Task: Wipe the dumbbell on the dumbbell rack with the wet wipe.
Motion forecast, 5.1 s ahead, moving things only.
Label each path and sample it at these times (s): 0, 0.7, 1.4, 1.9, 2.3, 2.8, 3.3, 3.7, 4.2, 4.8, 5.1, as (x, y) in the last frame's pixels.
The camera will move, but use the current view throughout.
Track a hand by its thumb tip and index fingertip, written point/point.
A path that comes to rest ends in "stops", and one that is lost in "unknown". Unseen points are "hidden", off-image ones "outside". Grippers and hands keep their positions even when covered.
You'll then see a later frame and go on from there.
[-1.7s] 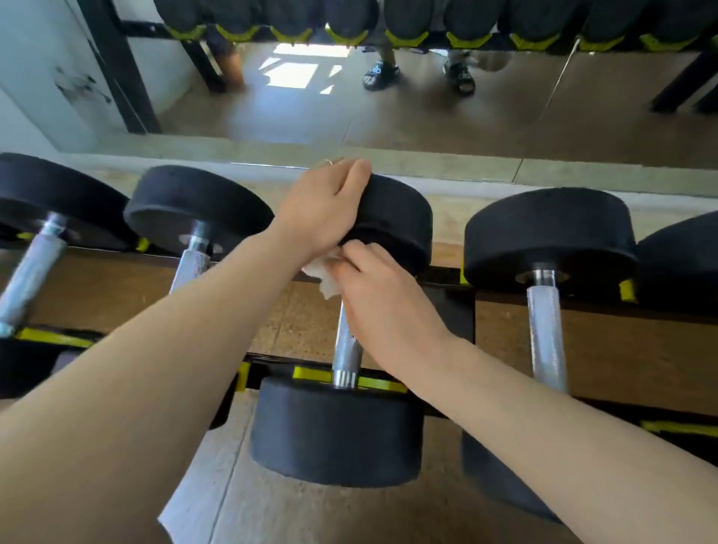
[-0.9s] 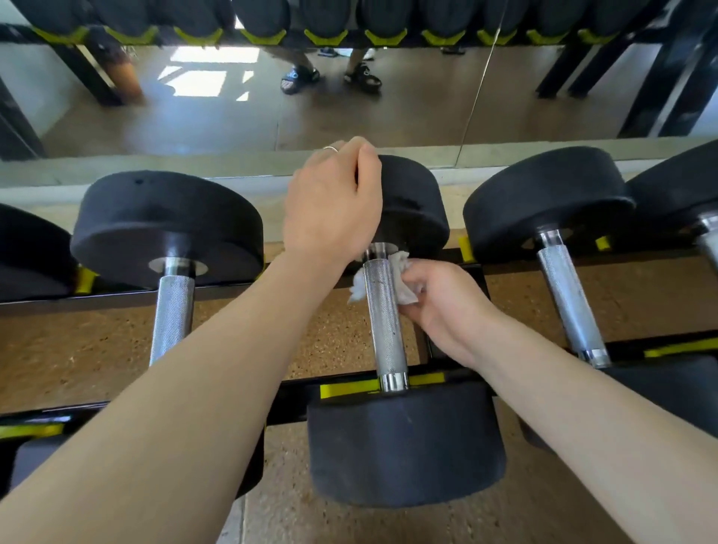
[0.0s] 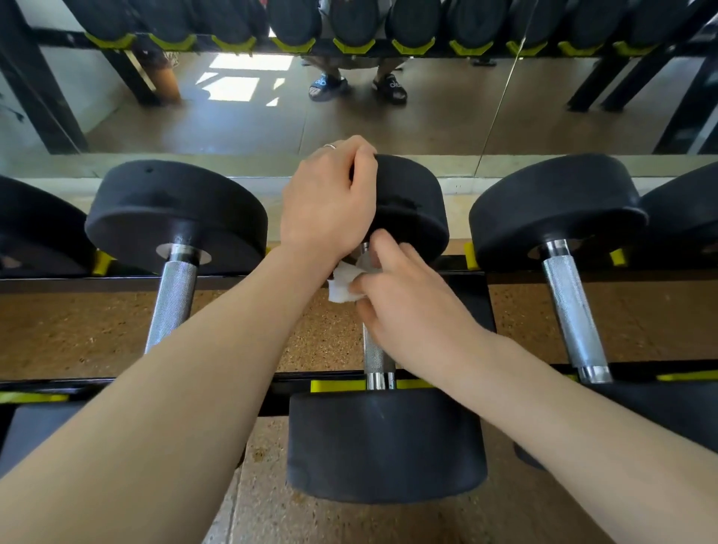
white wet wipe: (348, 280) (387, 343) (404, 372) (403, 367) (342, 281) (339, 339) (414, 374) (409, 373) (404, 270) (348, 376) (396, 364)
left hand: (359, 145)/(363, 181) (358, 146)/(366, 181) (358, 148)/(367, 185) (356, 146)/(365, 183) (355, 147)/(361, 182) (355, 145)/(363, 180) (355, 144)/(365, 178) (355, 145)/(368, 177) (354, 145)/(365, 178) (356, 139)/(360, 176) (327, 147)/(333, 141)
right hand: (363, 298)/(352, 288) (400, 331)/(364, 333) (408, 372)/(434, 394) (428, 379)/(434, 401) (356, 290)/(349, 287) (351, 321)/(352, 340) (425, 373)/(397, 383) (416, 385)/(393, 396) (397, 267)/(388, 260) (385, 357)/(351, 387) (409, 369)/(405, 386)

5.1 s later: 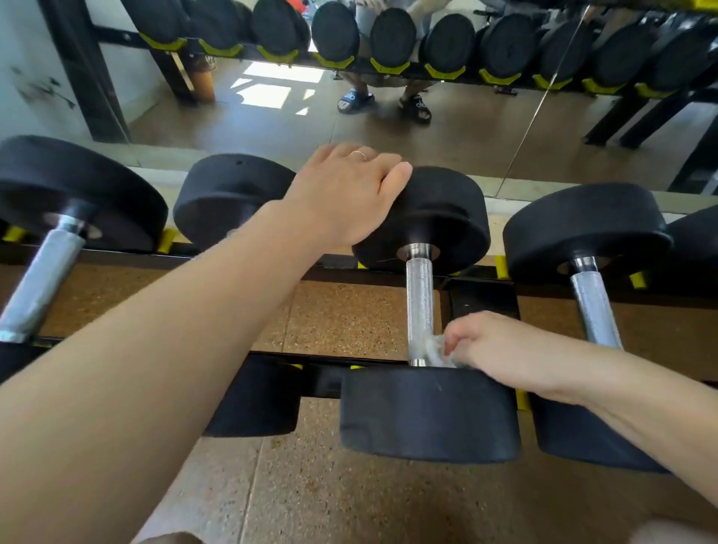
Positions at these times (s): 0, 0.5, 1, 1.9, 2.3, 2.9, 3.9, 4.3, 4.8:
white wet wipe: (439, 352) (236, 250) (230, 239) (266, 266) (212, 265) (183, 340) (192, 344) (248, 350) (209, 279)
left hand: (398, 155)/(396, 151) (208, 155)/(227, 163) (195, 154)/(229, 164) (192, 159)/(225, 160) stops
right hand: (451, 357)/(446, 372) (263, 246)/(235, 232) (232, 260)/(225, 256) (258, 243)/(243, 252) (217, 267)/(224, 270) (181, 335)/(219, 359) (197, 340)/(191, 352) (251, 351)/(236, 358) (222, 261)/(197, 251)

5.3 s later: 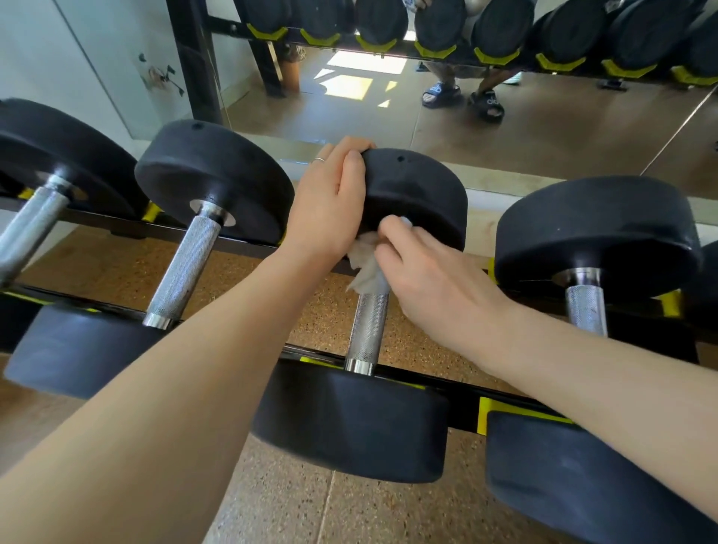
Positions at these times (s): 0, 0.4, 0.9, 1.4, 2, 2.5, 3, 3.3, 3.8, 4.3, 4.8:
white wet wipe: (368, 264) (397, 317) (320, 337) (353, 277) (335, 307) (334, 277) (392, 251) (392, 331) (379, 363) (204, 224) (195, 205)
left hand: (346, 151)/(375, 153) (349, 150)/(377, 157) (350, 149)/(379, 157) (349, 150)/(375, 157) (350, 150)/(375, 156) (352, 149)/(375, 154) (352, 150)/(373, 155) (351, 148)/(372, 155) (351, 149)/(372, 161) (190, 116)/(214, 108) (171, 120)/(207, 127)
right hand: (409, 276)/(399, 273) (397, 338)/(393, 348) (334, 350)/(352, 380) (369, 279)/(355, 263) (347, 299)/(323, 305) (360, 287)/(332, 281) (402, 274)/(388, 251) (391, 326)/(382, 331) (371, 350)/(369, 385) (221, 225)/(178, 203) (222, 241)/(210, 225)

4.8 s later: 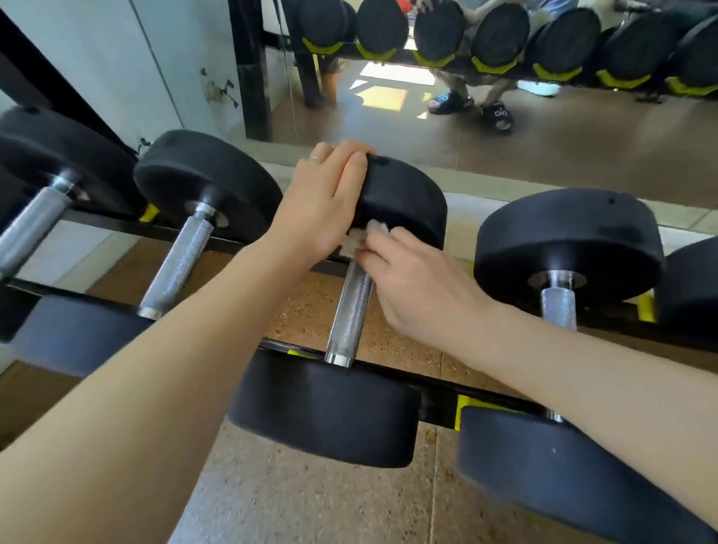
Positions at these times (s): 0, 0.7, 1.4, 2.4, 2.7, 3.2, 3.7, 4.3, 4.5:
white wet wipe: (359, 239) (376, 280) (375, 249) (357, 263) (324, 337) (342, 356) (385, 371) (330, 340) (341, 341)
right hand: (390, 277)/(369, 258) (379, 287)/(362, 267) (372, 255)/(367, 264) (374, 269)/(348, 262) (330, 335)/(311, 346) (331, 345)/(358, 378) (376, 371)/(364, 384) (307, 334)/(300, 350) (324, 344)/(316, 359)

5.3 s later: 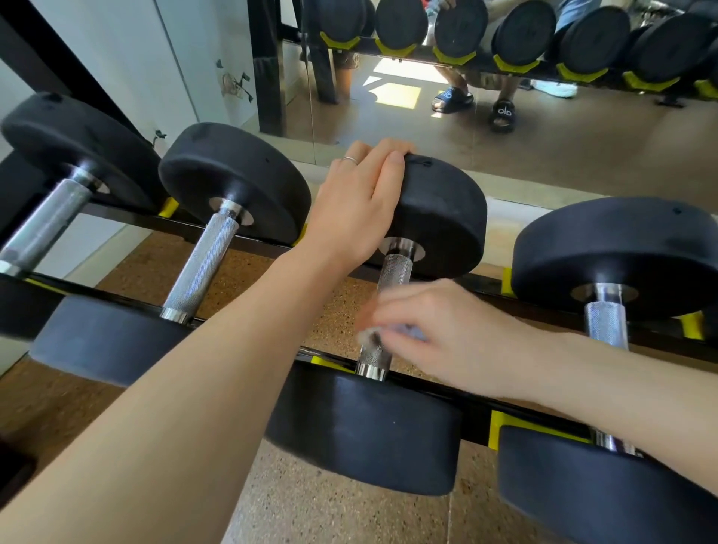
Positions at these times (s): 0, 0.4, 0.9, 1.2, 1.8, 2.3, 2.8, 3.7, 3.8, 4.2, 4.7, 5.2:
white wet wipe: (387, 335) (377, 286) (354, 325) (389, 288) (431, 335) (415, 316) (412, 310) (401, 325) (396, 365) (377, 281) (372, 276) (363, 293)
right hand: (375, 328)/(357, 337) (380, 282)/(367, 287) (356, 315)/(351, 321) (399, 270)/(379, 281) (428, 337)/(410, 329) (404, 308)/(391, 305) (414, 301)/(409, 330) (406, 326)/(406, 359) (400, 364)/(417, 396) (377, 284)/(370, 269) (373, 276)/(378, 274) (360, 292)/(376, 304)

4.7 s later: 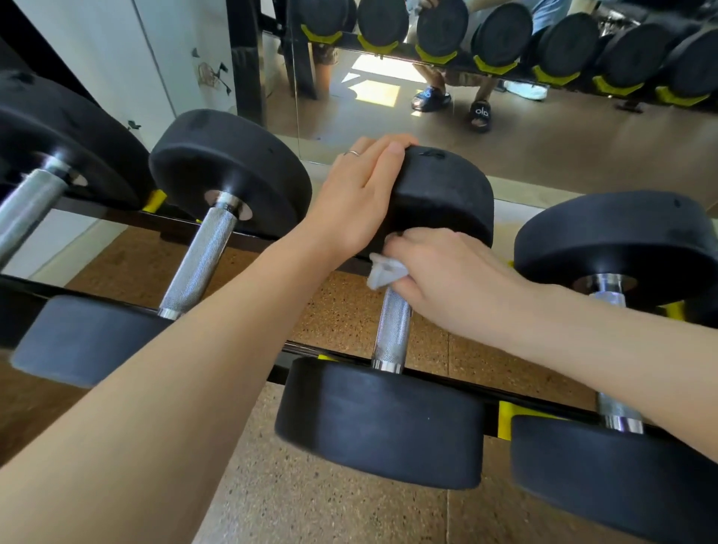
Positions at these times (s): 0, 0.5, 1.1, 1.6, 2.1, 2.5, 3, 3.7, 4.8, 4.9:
white wet wipe: (385, 270) (377, 288) (371, 321) (207, 235) (181, 228) (181, 220) (201, 199) (253, 239) (188, 213) (183, 233)
left hand: (388, 144)/(417, 145) (392, 145)/(424, 149) (389, 130)/(423, 145) (200, 86)/(238, 117) (184, 92)/(207, 135) (184, 95)/(213, 133) (178, 90)/(213, 129) (182, 93)/(215, 133) (180, 94)/(207, 134) (181, 95)/(208, 135)
right hand: (386, 270)/(391, 268) (374, 286)/(391, 298) (377, 309)/(389, 313) (232, 233)/(209, 203) (159, 252)/(196, 228) (199, 221)/(190, 214) (207, 211)/(209, 212) (250, 247)/(237, 239) (176, 231)/(196, 241) (174, 242)/(187, 251)

